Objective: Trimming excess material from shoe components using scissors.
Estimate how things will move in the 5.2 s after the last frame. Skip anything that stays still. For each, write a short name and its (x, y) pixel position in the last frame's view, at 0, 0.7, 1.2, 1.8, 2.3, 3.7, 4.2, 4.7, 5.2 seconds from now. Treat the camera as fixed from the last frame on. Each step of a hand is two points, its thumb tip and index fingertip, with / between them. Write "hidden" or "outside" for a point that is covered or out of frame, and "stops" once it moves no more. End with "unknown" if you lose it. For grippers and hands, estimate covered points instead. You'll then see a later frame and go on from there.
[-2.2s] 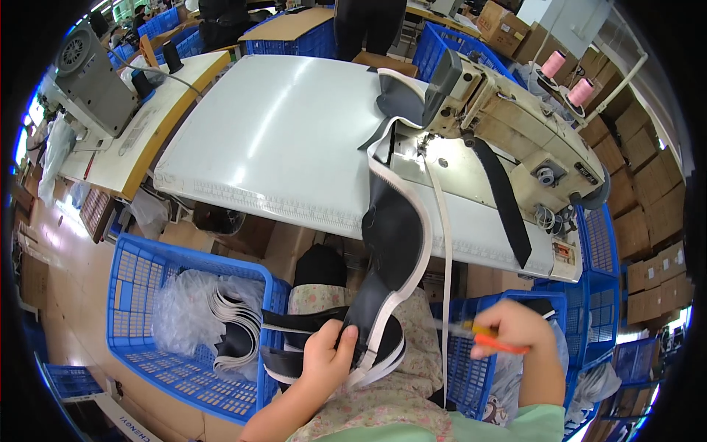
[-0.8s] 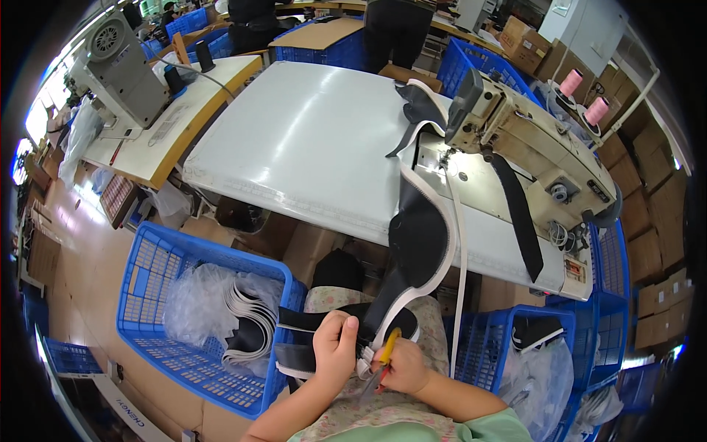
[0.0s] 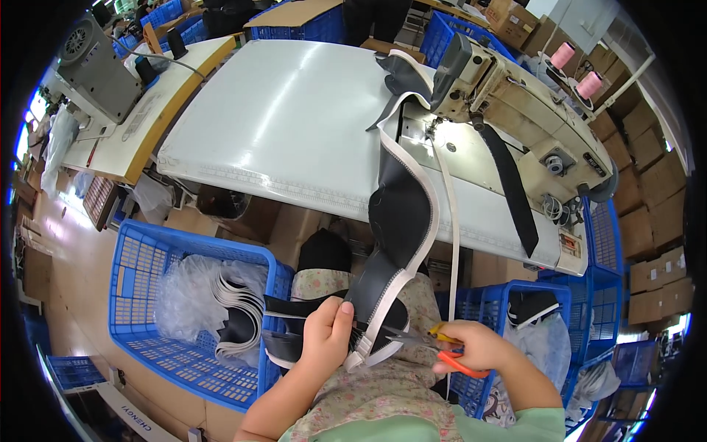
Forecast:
orange and yellow handled scissors: (435, 346) (435, 341) (474, 249) (364, 110) (368, 340) (437, 340) (435, 343) (493, 291) (405, 155)
chain of black pieces joined by white trim: (402, 208) (404, 207) (390, 204) (356, 170) (396, 191) (404, 199) (407, 205) (397, 204) (388, 198)
stack of black pieces with white trim: (348, 329) (335, 326) (355, 336) (357, 343) (333, 311) (323, 322) (320, 322) (325, 322) (339, 341)
left hand: (350, 304)/(349, 319) (364, 311)/(354, 325) (348, 328)/(340, 342) (348, 356)/(344, 366) (328, 301)/(330, 317) (367, 310)/(356, 312) (367, 315)/(356, 317) (356, 314)/(348, 317) (283, 339)/(292, 346)
right hand: (432, 373)/(441, 347) (436, 367)/(463, 351) (467, 277)/(482, 270) (356, 137)/(363, 133) (361, 345)/(364, 331) (437, 366)/(462, 349) (437, 368)/(455, 354) (478, 310)/(493, 300) (391, 177)/(399, 165)

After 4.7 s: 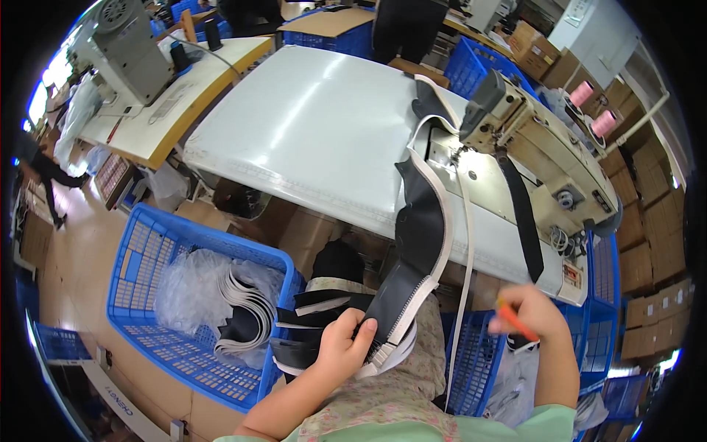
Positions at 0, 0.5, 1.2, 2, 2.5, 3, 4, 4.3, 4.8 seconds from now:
orange and yellow handled scissors: (503, 311) (432, 177) (428, 186) (446, 199) (415, 238) (329, 350) (426, 364) stops
chain of black pieces joined by white trim: (423, 223) (411, 217) (404, 205) (423, 211) (387, 212) (400, 185) (412, 221) stops
stack of black pieces with white trim: (337, 329) (348, 349) (237, 328) (251, 314) (238, 312) stops
left hand: (374, 322)/(365, 326) (306, 341)/(311, 348) (212, 281)/(219, 291) (216, 305)/(227, 312) (259, 230)/(264, 218) (335, 255)/(347, 276) (372, 326)/(354, 335) stops
right hand: (488, 327)/(501, 319) (417, 197)/(424, 186) (420, 208)/(425, 198) (428, 212)/(439, 205) (390, 244)/(397, 224) (325, 355)/(330, 342) (423, 385)/(440, 377) (420, 384)/(437, 378) (420, 383)/(435, 381)

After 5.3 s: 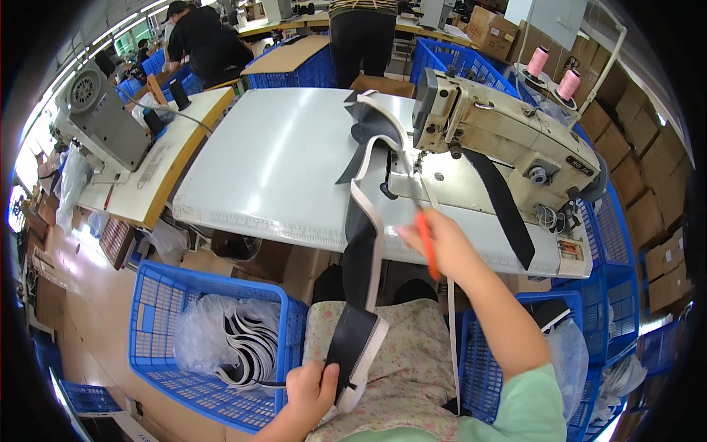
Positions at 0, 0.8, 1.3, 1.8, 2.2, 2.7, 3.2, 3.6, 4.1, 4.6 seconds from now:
orange and yellow handled scissors: (420, 218) (362, 350) (362, 374) (430, 366) (422, 371) (421, 375) (460, 303) (362, 188) (370, 354) (371, 377)
chain of black pieces joined by white trim: (362, 230) (370, 218) (383, 242) (385, 243) (386, 243) (385, 242) (366, 230) (349, 232) (401, 224) (400, 238)
small stack of black pieces with white trim: (346, 396) (332, 349) (342, 366) (353, 371) (355, 369) (356, 368) (360, 386) (343, 399) (339, 349) (342, 358)
left hand: (337, 367)/(325, 378) (308, 330)/(318, 340) (342, 330)/(345, 342) (358, 339)/(346, 346) (362, 340)/(350, 343) (360, 338)/(349, 342) (346, 356)/(335, 362) (308, 377)/(301, 376) (331, 341)/(330, 355) (355, 328)/(359, 335)
right hand: (398, 237)/(416, 235) (348, 353)/(353, 340) (358, 382)/(367, 368) (433, 392)/(451, 372) (423, 394)/(445, 378) (418, 398)/(444, 380) (439, 330)/(455, 314) (353, 210)/(367, 209) (358, 360)/(367, 350) (370, 381)/(369, 371)

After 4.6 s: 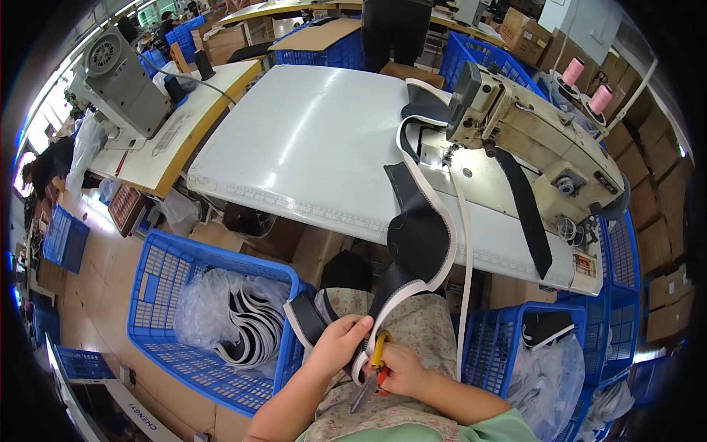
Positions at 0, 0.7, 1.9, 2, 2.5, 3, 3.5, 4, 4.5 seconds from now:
orange and yellow handled scissors: (376, 370) (435, 369) (446, 374) (466, 360) (397, 165) (368, 355) (376, 383) (430, 372) (466, 336)
chain of black pieces joined by white trim: (421, 230) (410, 230) (411, 230) (408, 229) (377, 211) (404, 212) (406, 245) (401, 238) (394, 230)
small stack of black pieces with white trim: (348, 348) (345, 355) (346, 353) (361, 362) (359, 380) (337, 337) (342, 348) (342, 352) (361, 363)
left hand: (366, 318)/(368, 325) (370, 336)/(360, 341) (368, 340)/(358, 346) (357, 341)/(347, 346) (321, 364)/(316, 375) (322, 319)/(329, 328) (351, 332)/(352, 341) (366, 340)/(355, 341) (348, 345)/(341, 352)
right hand: (374, 374)/(375, 364) (434, 394)/(460, 378) (444, 392)/(466, 382) (460, 382)/(479, 366) (382, 188)/(394, 185) (358, 360)/(360, 350) (373, 393)/(377, 375) (430, 400)/(451, 377) (456, 359)/(477, 345)

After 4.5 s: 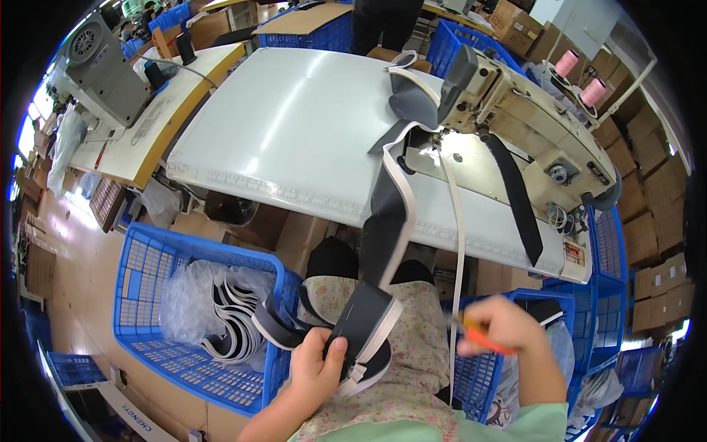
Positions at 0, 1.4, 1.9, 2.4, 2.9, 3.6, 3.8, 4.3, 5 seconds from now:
orange and yellow handled scissors: (464, 326) (372, 370) (434, 358) (431, 357) (429, 362) (390, 140) (350, 142) (345, 374) (380, 303)
chain of black pieces joined by white trim: (388, 215) (411, 224) (409, 219) (408, 220) (408, 221) (388, 200) (345, 188) (408, 219) (402, 224)
small stack of black pieces with white trim: (356, 356) (327, 333) (332, 336) (333, 335) (333, 336) (360, 370) (347, 370) (331, 329) (358, 342)
left hand: (342, 338)/(334, 345) (350, 312)/(345, 326) (368, 322)/(353, 331) (368, 323)/(353, 335) (368, 322)/(355, 333) (334, 356)/(327, 363) (334, 371)/(333, 383) (309, 307)/(324, 327) (328, 305)/(334, 310)
right hand: (454, 350)/(475, 335) (367, 375)/(374, 357) (435, 388)/(457, 365) (433, 386)/(457, 363) (428, 384)/(450, 374) (387, 165)/(402, 166) (352, 173)/(358, 166) (353, 364)/(361, 356) (374, 323)/(373, 300)

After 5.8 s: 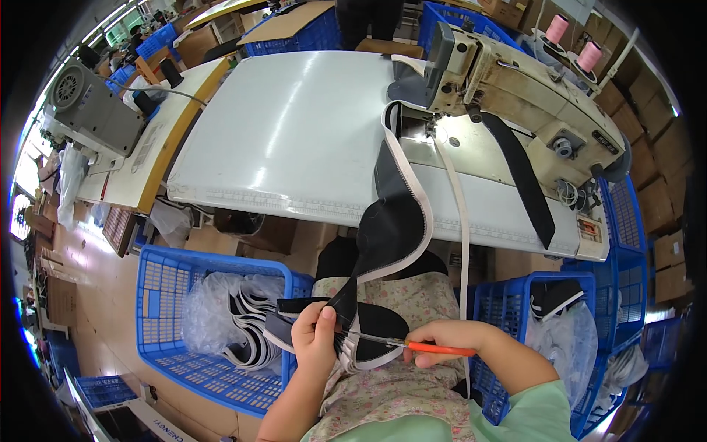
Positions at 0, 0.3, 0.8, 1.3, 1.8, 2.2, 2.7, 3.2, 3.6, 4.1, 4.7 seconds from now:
orange and yellow handled scissors: (407, 345) (410, 346) (446, 184) (330, 120) (354, 373) (352, 374) (448, 348) (435, 351) (436, 355) (472, 234) (364, 140)
chain of black pieces joined by white trim: (397, 221) (397, 220) (376, 205) (342, 182) (394, 211) (397, 213) (396, 215) (399, 211) (399, 213) (383, 214) (351, 190)
small stack of black pieces with white trim: (367, 335) (370, 334) (363, 343) (359, 359) (328, 333) (334, 333) (353, 341) (340, 336) (342, 337) (362, 350) (356, 369)
left hand: (328, 308)/(337, 310) (331, 309)/(339, 311) (318, 331)/(328, 338) (336, 352)/(341, 358) (315, 315)/(331, 326) (337, 309)/(347, 314) (343, 317)/(348, 327) (362, 323)/(359, 328) (361, 323)/(357, 329) (342, 336)/(341, 345) (339, 367)/(339, 377)
right hand: (413, 368)/(413, 361) (411, 371)/(426, 362) (429, 206)/(450, 204) (339, 153)/(350, 144) (359, 361)/(364, 353) (361, 365)/(367, 355) (443, 383)/(456, 349) (439, 382)/(464, 355) (436, 383)/(464, 361) (458, 264)/(477, 258) (353, 167)/(362, 159)

